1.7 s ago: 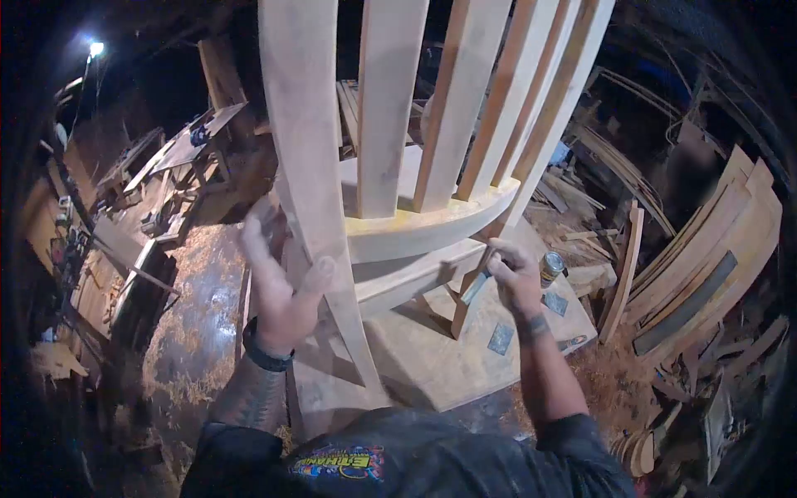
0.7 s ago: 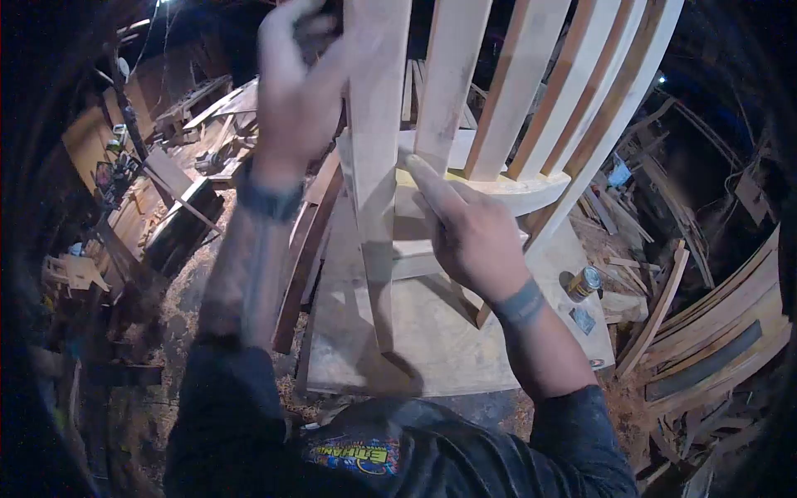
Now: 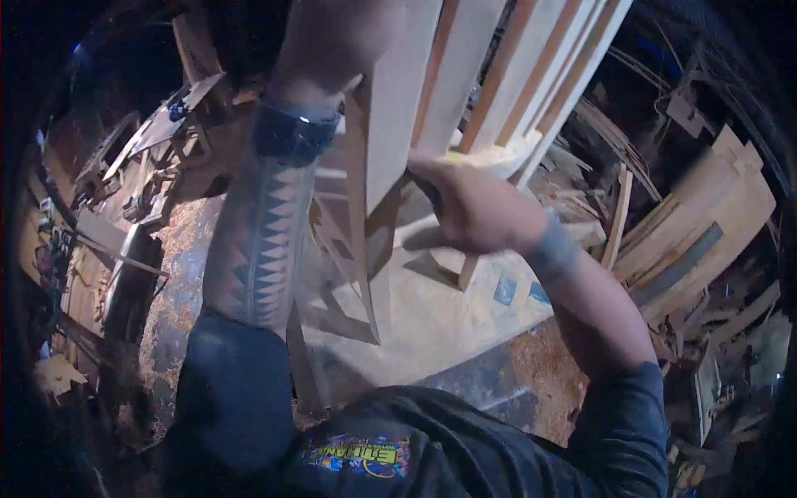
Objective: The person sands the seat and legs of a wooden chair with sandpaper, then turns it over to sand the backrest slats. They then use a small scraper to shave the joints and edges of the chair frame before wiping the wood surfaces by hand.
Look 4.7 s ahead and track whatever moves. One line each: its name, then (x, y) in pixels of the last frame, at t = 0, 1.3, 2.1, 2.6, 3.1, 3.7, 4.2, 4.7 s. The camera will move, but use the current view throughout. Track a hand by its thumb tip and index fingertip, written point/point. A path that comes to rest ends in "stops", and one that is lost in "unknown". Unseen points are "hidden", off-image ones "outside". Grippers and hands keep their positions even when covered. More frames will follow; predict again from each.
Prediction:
small folded piece of sandpaper: (425, 187) (428, 181) (436, 194) (474, 227) (420, 170) (425, 172) (427, 195) (404, 175)
right hand: (414, 238)/(393, 182) (428, 221)/(422, 172) (416, 229)/(408, 176) (481, 242)/(469, 216) (429, 193)/(418, 170) (445, 227)/(435, 192) (442, 236)/(423, 196) (407, 212)/(393, 173)

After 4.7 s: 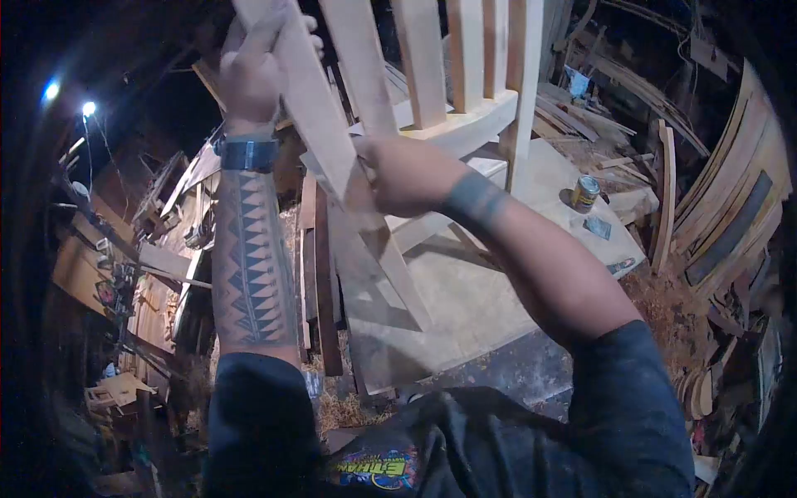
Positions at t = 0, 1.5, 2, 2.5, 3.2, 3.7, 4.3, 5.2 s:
small folded piece of sandpaper: (365, 162) (413, 156) (416, 141) (415, 142) (416, 136) (419, 149) (420, 216) (413, 138)
left hand: (273, 13)/(290, 6) outside (286, 7)/outside (296, 20)/outside (297, 9)/outside (269, 9)/outside (299, 24)/outside (281, 9)/(294, 0)
right hand: (373, 192)/(357, 163) (406, 208)/(402, 141) (423, 185)/(411, 141) (414, 185)/(404, 135) (414, 188)/(408, 143) (416, 192)/(414, 142) (433, 239)/(420, 216) (439, 156)/(428, 149)

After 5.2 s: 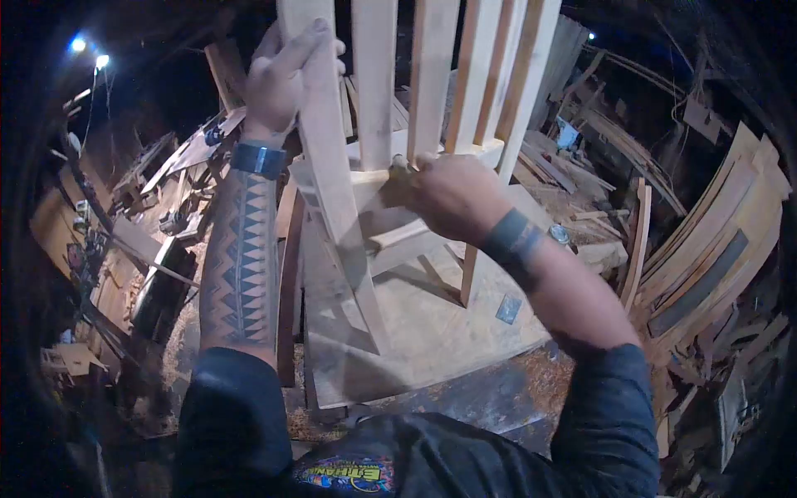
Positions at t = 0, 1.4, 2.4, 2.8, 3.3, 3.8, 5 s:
small folded piece of sandpaper: (401, 172) hidden (461, 190) (449, 173) (453, 164) (450, 164) (462, 170)

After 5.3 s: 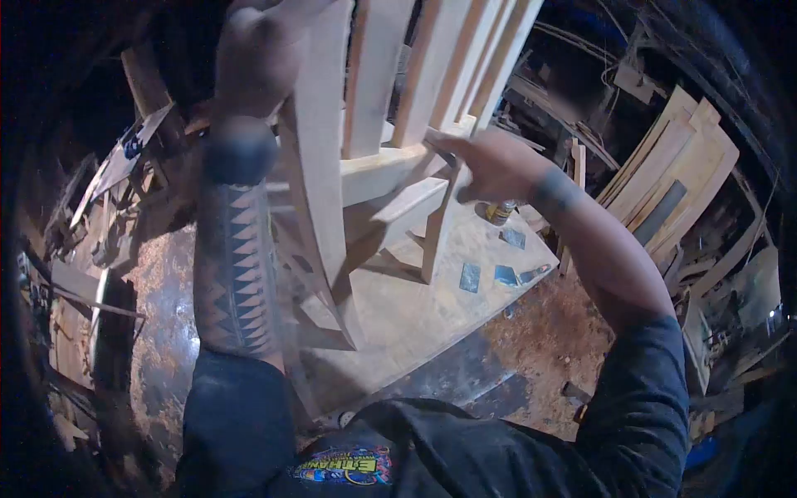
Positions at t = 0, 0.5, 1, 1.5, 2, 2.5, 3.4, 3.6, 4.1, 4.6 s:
small folded piece of sandpaper: (442, 149) (437, 150) (443, 156) (470, 306) (488, 299) (478, 278) (478, 134) (457, 125) (468, 134) (451, 128)
left hand: outside outside outside (294, 92)/(238, 52) (496, 307)/(481, 290) (479, 288)/(468, 279) (489, 145)/(467, 119) (476, 151)/(446, 118) (483, 160)/(458, 124) (468, 166)/(447, 125)
right hand: (463, 186)/(435, 145) (453, 190)/(443, 155) (437, 184)/(432, 151) (465, 304)/(470, 301) (499, 308)/(489, 301) (489, 286)/(474, 273) (380, 152)/(362, 142) (386, 153)/(369, 143) stops

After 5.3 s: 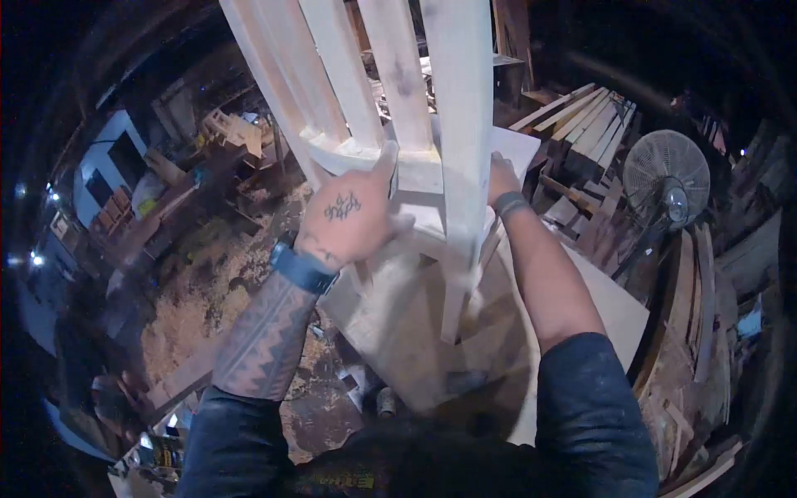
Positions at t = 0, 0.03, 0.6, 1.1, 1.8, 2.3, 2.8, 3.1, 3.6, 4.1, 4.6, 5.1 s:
small folded piece of sandpaper: (394, 172) (393, 168) (391, 168) (375, 140) (379, 152) (381, 166) (391, 147) (391, 149) (393, 196) (435, 165) stops
left hand: (402, 210)/(384, 153) (400, 212)/(383, 155) (397, 194)/(387, 147) (381, 155)/(379, 131) (371, 168)/(378, 139) (395, 189)/(386, 157) (399, 197)/(386, 149) (396, 203)/(383, 154) (382, 226)/(393, 186) (415, 200)/(421, 160) (446, 222)/(432, 168) (443, 209)/(430, 155)

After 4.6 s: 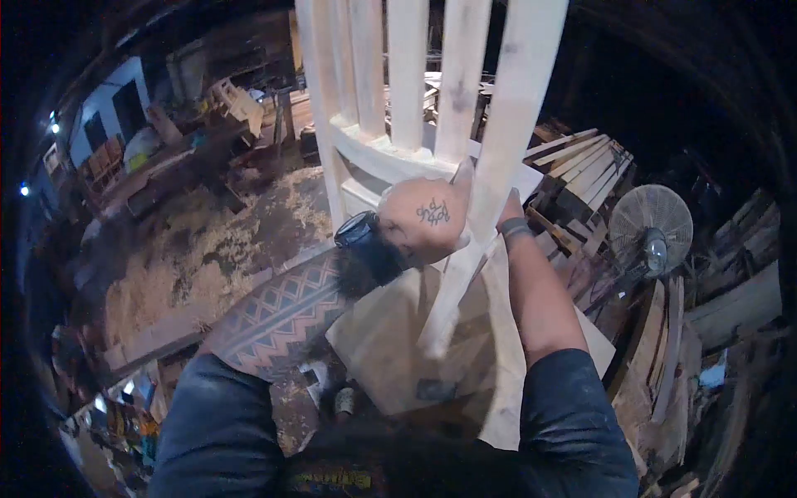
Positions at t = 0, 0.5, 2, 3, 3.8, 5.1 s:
small folded piece of sandpaper: (470, 174) (471, 177) (466, 184) (384, 195) (464, 168) (426, 174)
left hand: (465, 231)/(459, 181) (466, 219)/(461, 169) (444, 215)/(458, 169) (389, 207)/(389, 193) (450, 198)/(463, 171) (420, 176)/(441, 162)

